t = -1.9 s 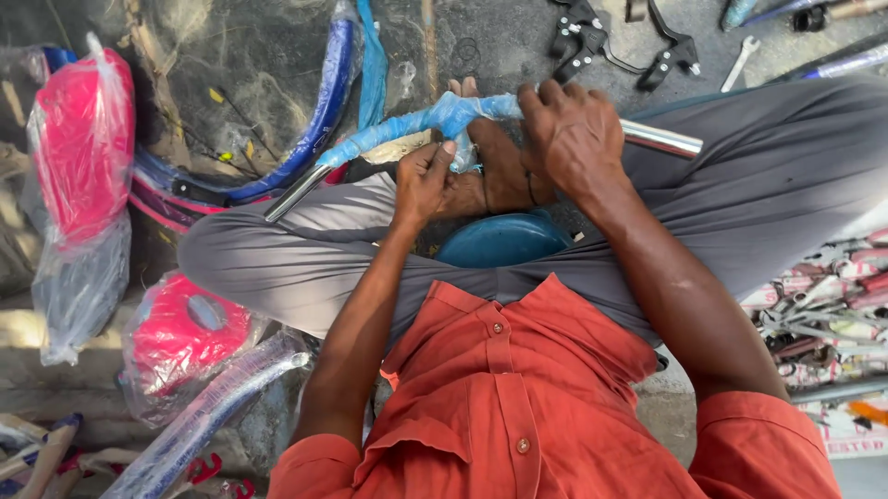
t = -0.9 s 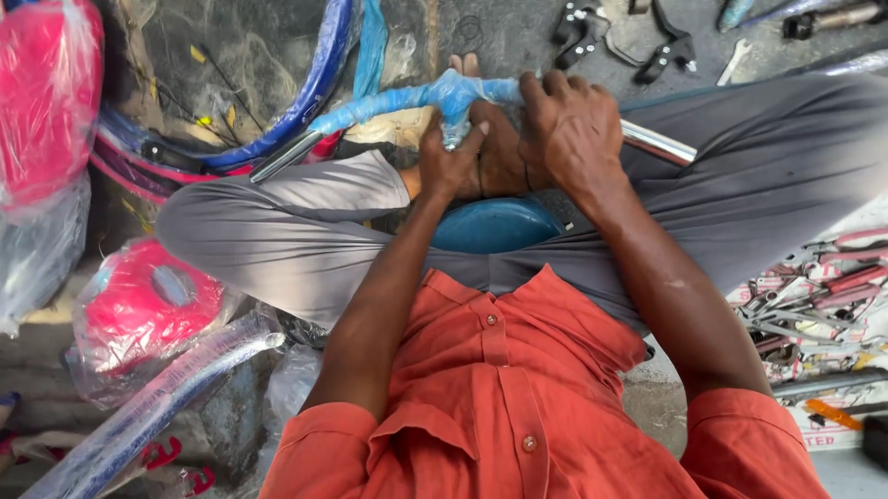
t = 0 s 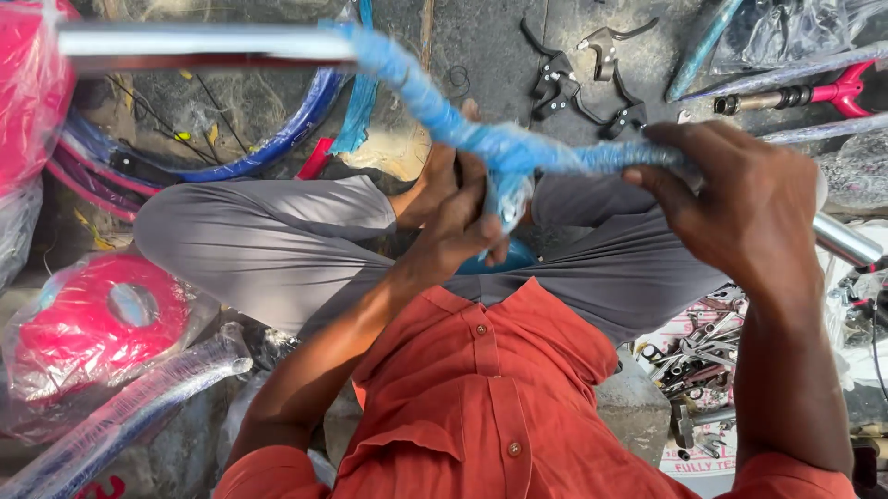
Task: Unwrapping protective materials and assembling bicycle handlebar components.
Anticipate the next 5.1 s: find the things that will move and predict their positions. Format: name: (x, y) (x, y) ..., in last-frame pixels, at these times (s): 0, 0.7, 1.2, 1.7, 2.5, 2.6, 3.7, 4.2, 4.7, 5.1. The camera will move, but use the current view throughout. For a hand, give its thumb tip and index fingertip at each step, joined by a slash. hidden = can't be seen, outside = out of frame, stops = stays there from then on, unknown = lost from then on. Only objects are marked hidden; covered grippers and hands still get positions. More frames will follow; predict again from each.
chrome handlebar with blue wrapping: (508, 147) (486, 241) (492, 240) (498, 224) (506, 241) (506, 240) (508, 236) (492, 234) (519, 248) (513, 248)
left hand: (521, 227)/(507, 200) (449, 273)/(491, 311) (472, 266)/(499, 295) (479, 244)/(498, 275) (488, 318)/(516, 302) (487, 320)/(515, 300) (467, 279)/(506, 274) (455, 290)/(492, 289) (474, 315)/(500, 282) (472, 295)/(494, 273)
right hand: (627, 174)/(652, 137) (494, 310)/(500, 299) (493, 337)/(509, 312) (494, 305)/(503, 304) (526, 324)/(532, 267) (526, 323)/(528, 263) (502, 329)/(511, 321) (520, 321)/(523, 313) (498, 330)/(494, 303) (511, 327)/(496, 302)

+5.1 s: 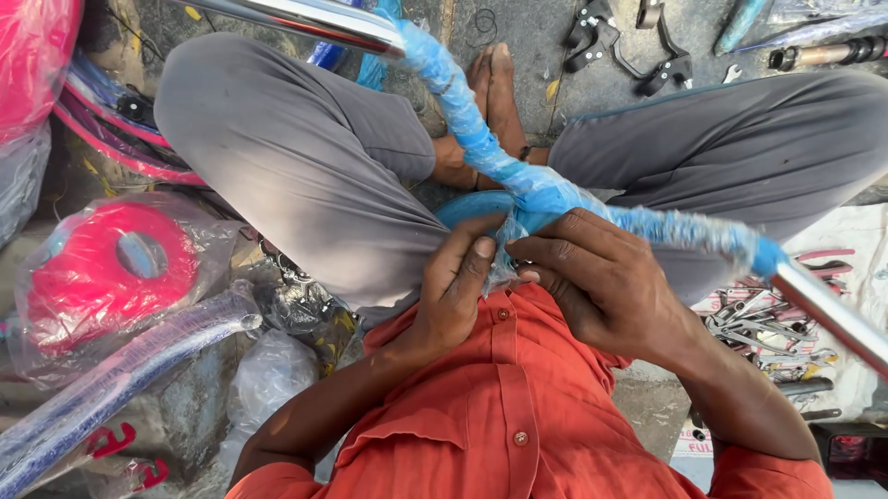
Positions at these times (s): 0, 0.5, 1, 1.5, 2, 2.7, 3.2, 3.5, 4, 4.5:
chrome handlebar with blue wrapping: (538, 191) (529, 180) (542, 171) (525, 174) (512, 184) (503, 176) (496, 164) (503, 165) (504, 167) (547, 194)
left hand: (488, 242)/(512, 221) (509, 267)/(498, 230) (499, 227)/(498, 180) (467, 228)/(476, 228) (502, 271)/(503, 249) (495, 271)/(475, 254) (468, 247)/(462, 208) (458, 237)/(430, 206) (507, 240)/(482, 213) (468, 223)/(496, 178)
right hand: (530, 277)/(516, 247) (555, 220)/(598, 169) (601, 217)/(602, 202) (595, 211)/(590, 171) (572, 215)/(575, 191) (546, 208)/(562, 188) (545, 205)/(555, 189) (551, 206)/(561, 200) (554, 202)/(558, 187) (531, 262)/(528, 247)

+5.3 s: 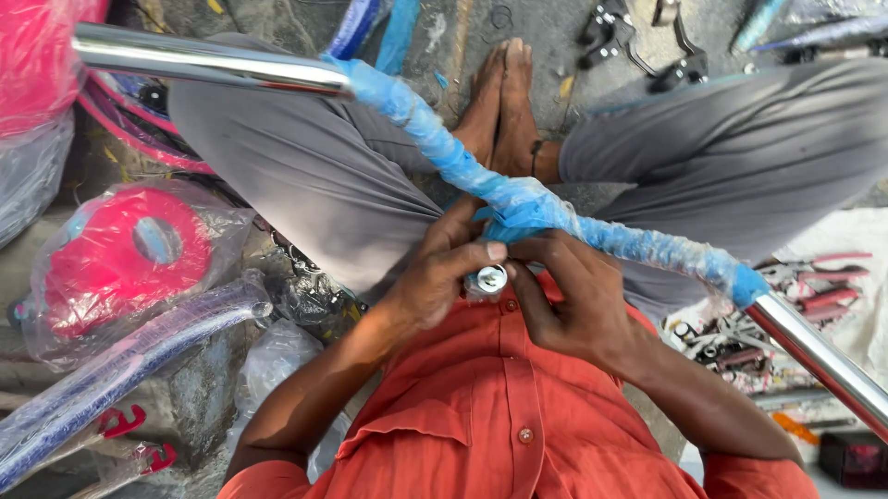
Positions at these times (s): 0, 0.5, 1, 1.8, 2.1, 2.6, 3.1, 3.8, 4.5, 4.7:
chrome handlebar with blue wrapping: (527, 205) outside outside (474, 86) (485, 73) (512, 83) (485, 80) (494, 75) (500, 84) (504, 93)
left hand: (493, 248)/(512, 200) (507, 13)/outside outside (266, 82)/(253, 60) (316, 89)/(303, 70) (304, 49)/(371, 48) (291, 43)/(351, 49) (277, 47)/(345, 42) (295, 44)/(361, 54) (304, 42)/(363, 55)
right hand: (510, 267)/(512, 250) (587, 123)/(588, 98) (520, 48)/(504, 33) (472, 132)/(467, 129) (495, 116)/(489, 114) (519, 136)/(511, 133) (506, 142)/(495, 115) (491, 144)/(483, 135) (495, 137)/(485, 163) (501, 148)/(493, 151)

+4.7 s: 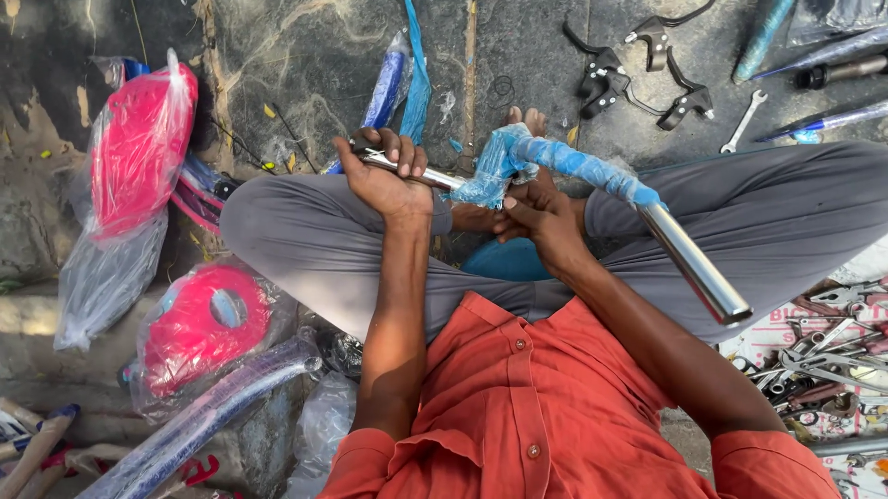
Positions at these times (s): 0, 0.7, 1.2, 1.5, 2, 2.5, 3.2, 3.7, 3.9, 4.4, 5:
left hand: (331, 140)/(376, 143) (328, 137)/(373, 144) (325, 141)/(371, 144) (324, 141)/(368, 146) (317, 134)/(364, 141) (323, 137)/(370, 141) (321, 146)/(367, 148) stops
right hand: (509, 199)/(503, 203) (502, 195)/(503, 215) (507, 189)/(496, 207) (493, 209)/(492, 200) (499, 191)/(503, 211) (504, 188)/(505, 216) (495, 207)/(496, 208) (501, 201)/(494, 209) (499, 196)/(498, 211) (499, 190)/(494, 201) (502, 197)/(501, 190)

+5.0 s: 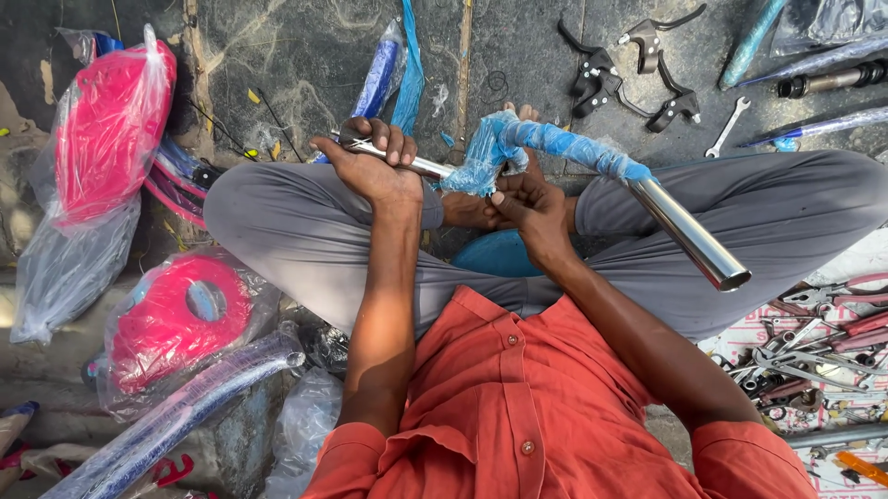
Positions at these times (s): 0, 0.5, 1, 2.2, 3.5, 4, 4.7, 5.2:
chrome handlebar with blue wrapping: (494, 137) (495, 141) (493, 134) (415, 17) (496, 46) (408, 23) (392, 77) (468, 107)
left hand: (310, 142)/(367, 129) (313, 146)/(368, 139) (305, 144)/(363, 138) (377, 62)/(394, 47) (515, 97)/(459, 39) (379, 15)/(393, 40) (368, 78)/(387, 101) (456, 87)/(453, 131)
right hand: (497, 194)/(496, 187) (501, 193)/(498, 199) (504, 174)/(497, 191) (607, 103)/(636, 113) (621, 179)/(656, 170) outside (812, 331)/(815, 327) (854, 357)/(856, 364)

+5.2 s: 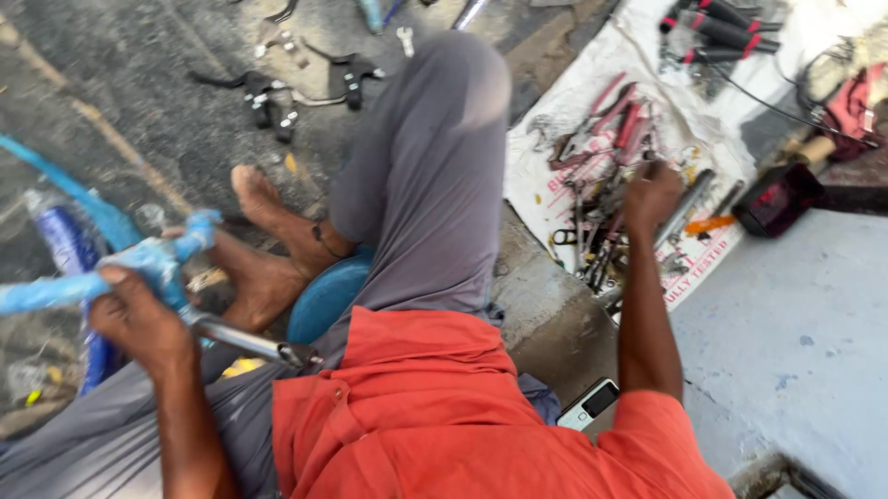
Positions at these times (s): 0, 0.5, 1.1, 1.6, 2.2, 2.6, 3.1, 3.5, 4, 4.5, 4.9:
chrome handlebar with blue wrapping: (153, 263) (180, 247) (171, 226) (172, 221) (175, 221) (182, 218) (178, 220) (173, 220) (183, 217) (168, 220) (173, 220)
offset ring spanner: hidden hidden (283, 204) (215, 206) (221, 202) (229, 199) (256, 183) (226, 205) (231, 202) (248, 175) (228, 200)
left hand: (111, 268)/(167, 284) (146, 248)/(178, 239) (186, 237)/(164, 215) (160, 231)/(166, 212) (168, 228)/(166, 214) (163, 229)/(171, 211) (182, 226)/(169, 212) (166, 224)/(172, 213) (165, 222)/(181, 215) (179, 231)/(167, 213) (181, 220)/(179, 218)
right hand: (649, 160)/(655, 163) (650, 147)/(638, 152) (281, 226)/(287, 238) (207, 240)/(205, 231) (208, 232)/(210, 233) (213, 233)/(217, 235) (235, 214)/(235, 207) (206, 234)/(211, 230) (210, 226)/(218, 235) (235, 187)/(242, 202) (212, 231)/(214, 221)

